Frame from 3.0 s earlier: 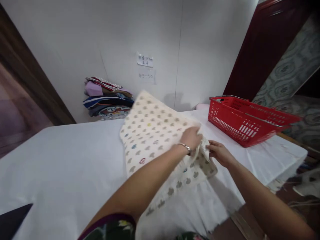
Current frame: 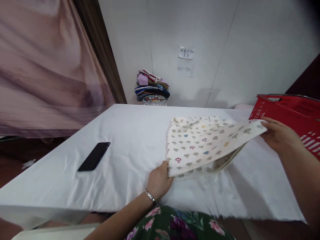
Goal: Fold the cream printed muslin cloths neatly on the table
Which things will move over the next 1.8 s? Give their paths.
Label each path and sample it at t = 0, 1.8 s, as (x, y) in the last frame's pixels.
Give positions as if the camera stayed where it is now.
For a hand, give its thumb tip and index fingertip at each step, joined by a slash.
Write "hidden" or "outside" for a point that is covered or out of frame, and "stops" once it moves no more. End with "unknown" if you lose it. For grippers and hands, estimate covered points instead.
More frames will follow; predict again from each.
cream mushroom-print muslin cloth: (202, 143) (182, 62)
left hand: (169, 174)/(168, 165) (110, 8)/(108, 1)
right hand: (260, 122)/(262, 117) (263, 14)/(266, 9)

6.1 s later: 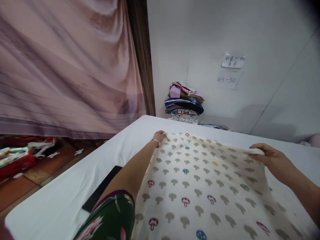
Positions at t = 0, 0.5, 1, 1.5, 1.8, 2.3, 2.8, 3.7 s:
cream mushroom-print muslin cloth: (200, 187) (202, 184) (201, 182) (202, 181) (200, 181) (202, 180) (201, 185) (193, 188)
left hand: (165, 135)/(166, 135) (160, 126)/(162, 127) (167, 135)/(168, 132) (166, 136)/(164, 136) (169, 135)/(169, 130) (169, 133)/(168, 132) (168, 156)/(168, 147) outside

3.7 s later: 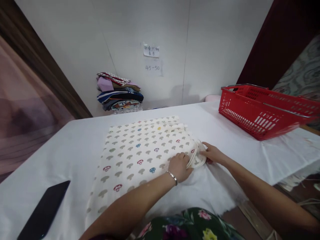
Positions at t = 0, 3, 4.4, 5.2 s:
cream mushroom-print muslin cloth: (142, 155) (152, 150) (145, 148) (148, 148)
left hand: (191, 169)/(188, 162) (189, 167)/(188, 163) (199, 156)/(201, 154) (201, 163)/(205, 155)
right hand: (200, 152)/(201, 143) (175, 116)/(177, 113) (204, 154)/(205, 156) (207, 153)/(205, 155)

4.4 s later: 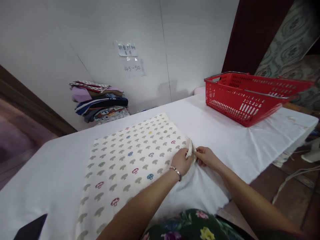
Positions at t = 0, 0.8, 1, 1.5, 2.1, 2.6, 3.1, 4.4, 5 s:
left hand: (188, 157)/(190, 154) (191, 163)/(194, 154) (194, 163)/(194, 155) (192, 154)/(195, 158) (201, 162)/(195, 152) (194, 158)/(195, 156) (190, 153)/(190, 151) (197, 157)/(195, 155) (192, 154)/(194, 156)

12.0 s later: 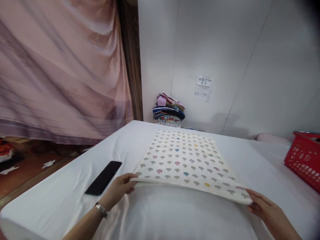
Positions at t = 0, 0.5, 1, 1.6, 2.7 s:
cream mushroom-print muslin cloth: (184, 160) (181, 174) (180, 174) (180, 174) (179, 172)
left hand: (137, 183)/(138, 182) (123, 209)/(124, 208) (138, 179)/(136, 171) unknown
right hand: (251, 197)/(247, 193) (258, 232)/(249, 227) (240, 195)/(233, 191) (212, 168)/(212, 159) (217, 149)/(216, 149)

